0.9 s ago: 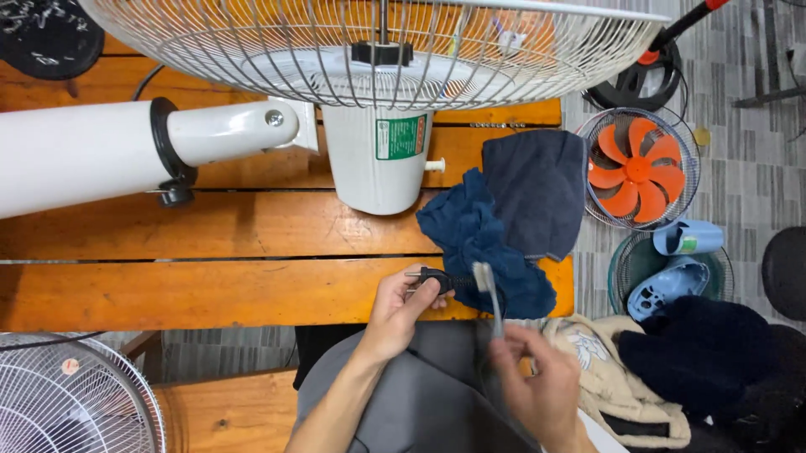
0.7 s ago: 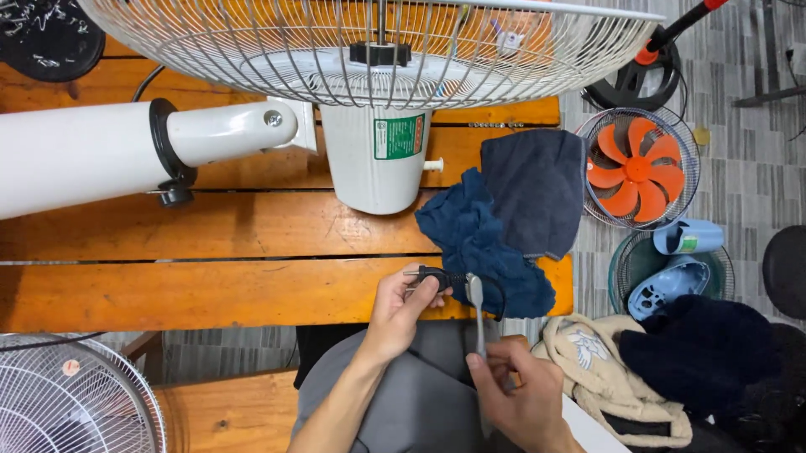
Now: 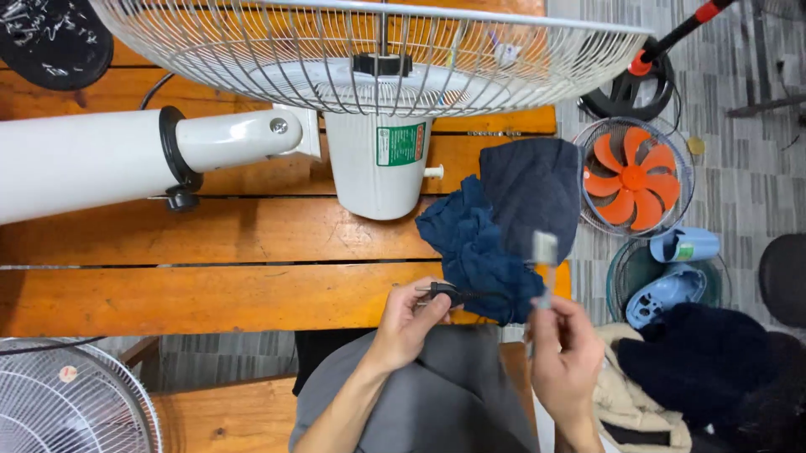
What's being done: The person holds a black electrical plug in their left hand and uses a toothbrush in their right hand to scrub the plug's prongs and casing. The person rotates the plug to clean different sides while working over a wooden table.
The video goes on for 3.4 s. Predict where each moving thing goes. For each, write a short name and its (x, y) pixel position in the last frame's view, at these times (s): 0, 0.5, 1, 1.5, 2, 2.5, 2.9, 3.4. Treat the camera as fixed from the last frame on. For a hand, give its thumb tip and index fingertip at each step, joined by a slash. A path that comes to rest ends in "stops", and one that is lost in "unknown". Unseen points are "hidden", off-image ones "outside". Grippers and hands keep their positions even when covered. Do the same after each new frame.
black electrical plug with cord: (443, 293) (440, 305) (448, 315) (436, 316) (451, 311) (405, 304) (303, 344) hidden
gray toothbrush: (542, 303) (522, 318) (521, 353) (540, 288) (504, 347) (503, 358) (549, 286) (500, 201)
left hand: (446, 291)/(452, 302) (436, 302)/(442, 313) (451, 336)/(457, 310) (442, 327)/(439, 307) (463, 317)/(460, 302) (409, 312)/(402, 291) (301, 345)/(308, 327) (380, 350)/(377, 339)
right hand: (522, 311)/(520, 307) (497, 315)/(503, 327) (527, 338)/(514, 325) (556, 289)/(542, 287) (519, 350)/(506, 353) (503, 356)/(497, 369) (537, 310)/(527, 294) (512, 231)/(506, 196)

